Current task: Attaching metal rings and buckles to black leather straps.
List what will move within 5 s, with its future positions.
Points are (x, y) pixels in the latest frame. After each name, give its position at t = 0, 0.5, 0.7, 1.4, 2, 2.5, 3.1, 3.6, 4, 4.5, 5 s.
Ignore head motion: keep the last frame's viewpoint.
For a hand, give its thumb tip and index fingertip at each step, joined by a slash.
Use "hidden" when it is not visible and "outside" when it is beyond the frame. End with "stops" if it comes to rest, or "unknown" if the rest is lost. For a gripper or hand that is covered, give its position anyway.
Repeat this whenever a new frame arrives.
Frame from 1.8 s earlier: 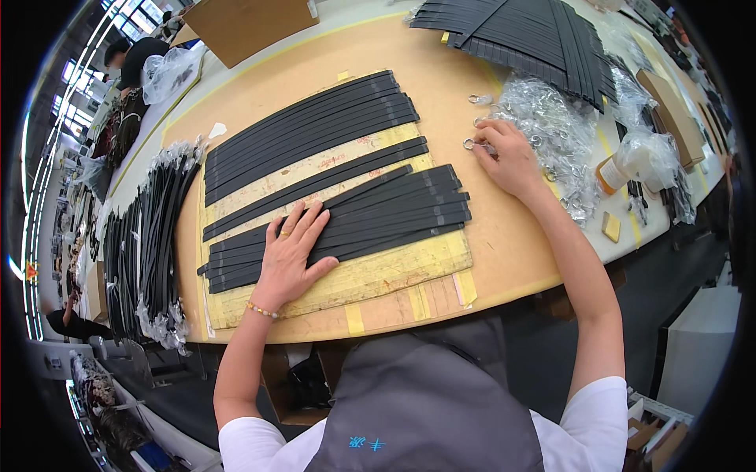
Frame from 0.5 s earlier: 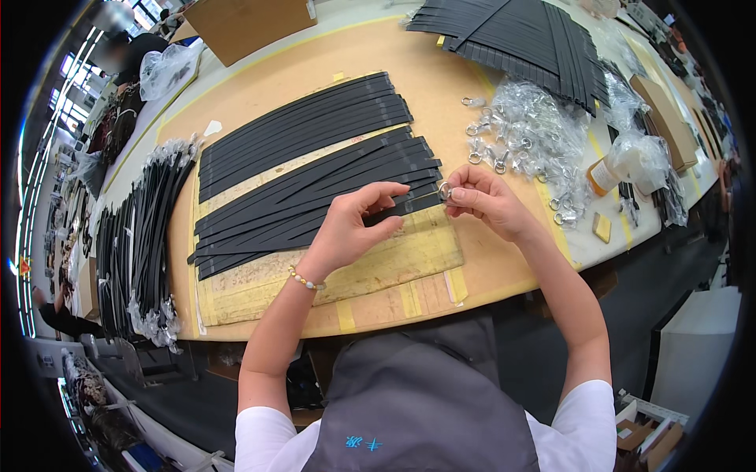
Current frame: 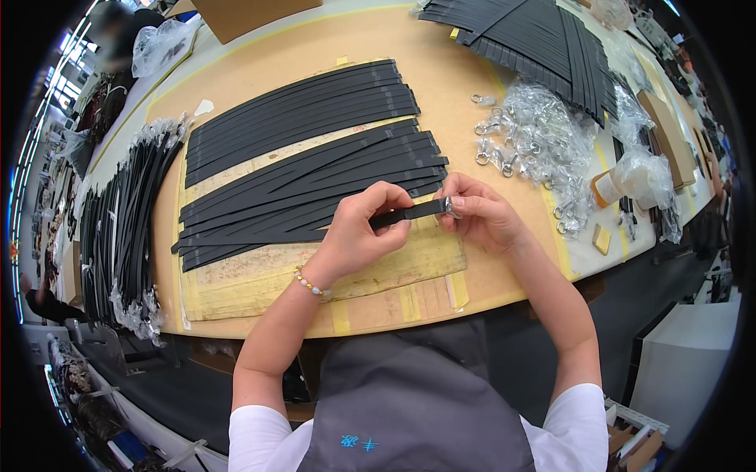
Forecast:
black leather strap: (307, 236) (306, 238) (306, 239) (303, 246) (302, 252) (302, 251) (303, 253) (304, 255) (312, 253) stops
metal ring clasp: (451, 206) (423, 221) (418, 223) (424, 234) hidden hidden (435, 237) (442, 235) (463, 245) stops
metal ring clasp: (484, 156) (484, 156) (484, 156) (484, 156) (484, 156) (484, 156) (484, 156) (484, 156) (484, 155) (475, 155) (471, 170)
left hand: (404, 226)/(407, 208) (412, 231)/(411, 214) (408, 233)/(406, 216) (416, 248)/(414, 231) (406, 246)/(405, 232) (407, 246)/(406, 231) (415, 252)/(411, 235) (419, 256)/(412, 240) (414, 223)/(408, 210) (409, 193)/(403, 181) (405, 189)/(408, 172)
right hand: (454, 198)/(449, 197) (436, 212)/(428, 207) (439, 214)/(429, 206) (418, 241)/(417, 242) (419, 235)/(421, 241) (417, 237)/(420, 242) (417, 242)/(421, 245) (420, 245)/(428, 250) (488, 152)/(484, 146) (467, 156)/(455, 153) (474, 159)/(463, 159)

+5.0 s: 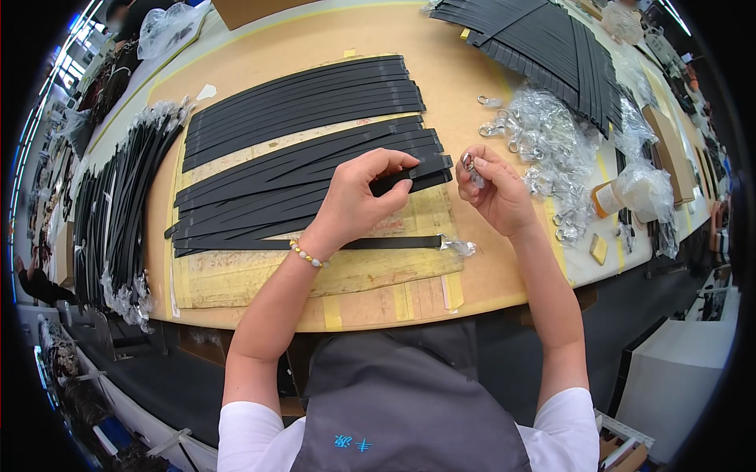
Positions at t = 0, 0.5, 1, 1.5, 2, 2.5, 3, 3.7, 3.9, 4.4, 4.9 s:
black leather strap: (307, 216) (309, 218) (317, 219) (319, 219) (318, 224) (319, 227) stops
metal ring clasp: (472, 170) (453, 180) (438, 195) (438, 212) (440, 212) (442, 212) (443, 211) (449, 217) (451, 219) (460, 227) (460, 227)
metal ring clasp: hidden hidden (493, 186) (493, 186) (493, 186) (493, 186) (493, 186) (493, 186) (493, 186) (499, 177) (463, 193)
left hand: (404, 185)/(409, 168) (408, 180)/(406, 163) (422, 206)/(424, 188) (426, 224)/(430, 206) (425, 229)/(429, 214) (422, 230)/(416, 214) (424, 229)/(418, 213) (423, 232)/(420, 219) (413, 228)/(413, 219) (400, 207)/(394, 197) (406, 195)/(404, 179)
right hand: (477, 160)/(465, 158) (458, 165)/(449, 169) (453, 183)/(441, 181) (455, 207)/(445, 197) (430, 223)/(431, 225) (433, 219)/(434, 223) (430, 222)/(434, 226) (428, 229)/(434, 237) (426, 230)/(439, 240) (477, 171)/(492, 173) (487, 180)/(483, 163)

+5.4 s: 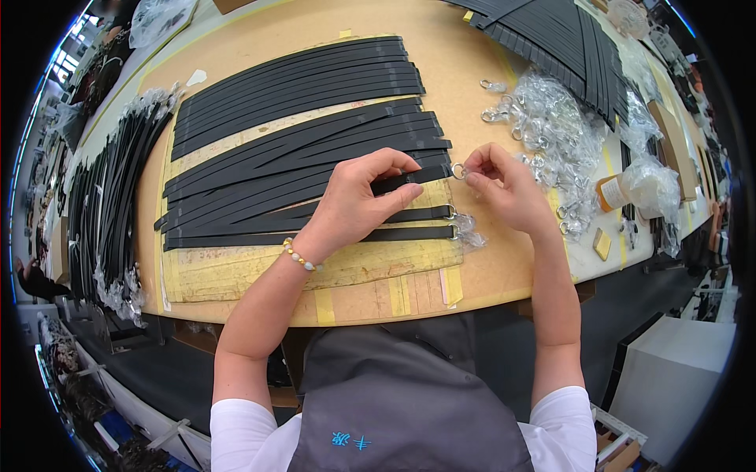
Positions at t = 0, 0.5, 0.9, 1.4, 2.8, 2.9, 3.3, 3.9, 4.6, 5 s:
black leather strap: (306, 211) (308, 212) (313, 216) (305, 216) (307, 224) (307, 224) (304, 230) (295, 236) (304, 222) (304, 222)
metal ring clasp: (463, 172) (451, 181) (440, 198) (440, 212) (446, 203) (449, 206) (451, 205) (453, 210) (459, 206) (459, 206)
metal ring clasp: (522, 163) (522, 163) (522, 163) (522, 163) (522, 163) (522, 163) (522, 163) (522, 163) (520, 173) (471, 163)
left hand: (416, 191)/(411, 171) (422, 201)/(421, 179) (423, 212)/(421, 194) (423, 223)/(427, 209) (422, 222)/(419, 203) (423, 223)/(421, 205) (425, 222)/(424, 200) (422, 228)/(421, 214) (395, 162)/(391, 147) (392, 158)/(385, 148)
right hand: (470, 177)/(472, 170) (456, 194)/(458, 181) (461, 195)/(455, 180) (442, 217)/(434, 205) (431, 209)/(435, 214) (430, 211)/(436, 214) (427, 210)/(436, 216) (423, 214)/(440, 223) (527, 173)/(512, 161) (472, 169)/(473, 168)

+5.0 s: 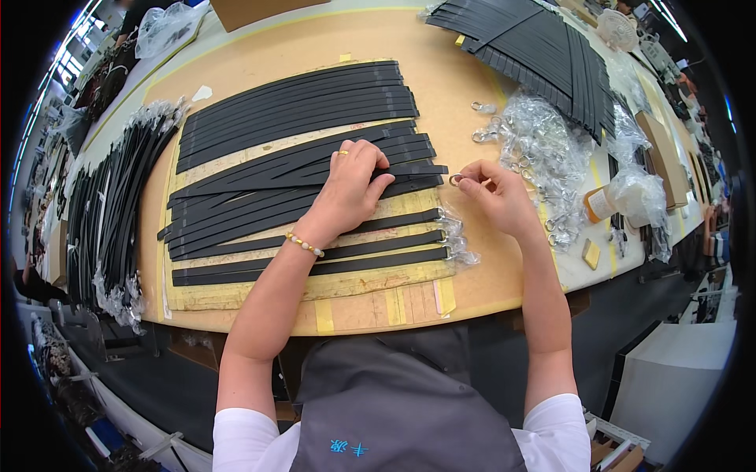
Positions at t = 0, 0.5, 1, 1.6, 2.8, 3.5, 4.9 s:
black leather strap: (300, 183) (305, 204) (309, 211) (305, 210) (306, 221) (307, 221) (302, 250)
metal ring clasp: (461, 181) (447, 187) (430, 206) (435, 219) (436, 217) (443, 219) (446, 220)
left hand: (388, 177)/(382, 167) (412, 204)/(411, 186) (421, 217)/(420, 202) (414, 230)/(421, 217) (417, 235)/(415, 215) (416, 234)/(422, 210) (251, 254)/(245, 253)
right hand: (463, 187)/(464, 186) (454, 185)/(447, 183) (445, 192)/(434, 185) (433, 229)/(423, 219) (426, 222)/(425, 228) (421, 226)/(420, 228) (423, 219)/(428, 216)

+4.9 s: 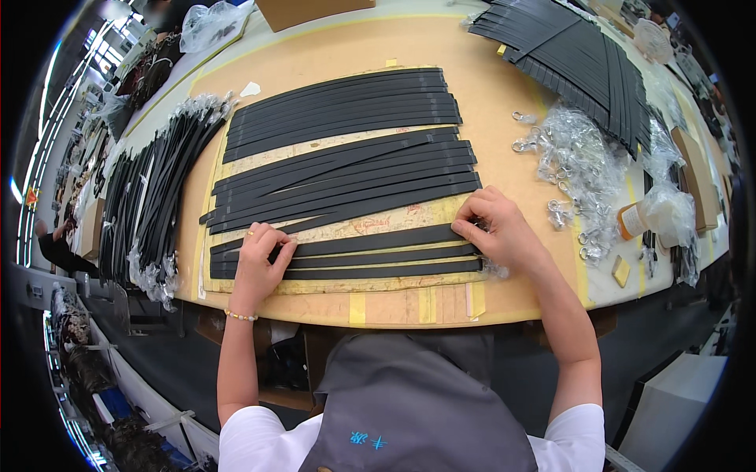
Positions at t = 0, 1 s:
left hand: (292, 244)/(286, 243) (309, 292)/(297, 243)

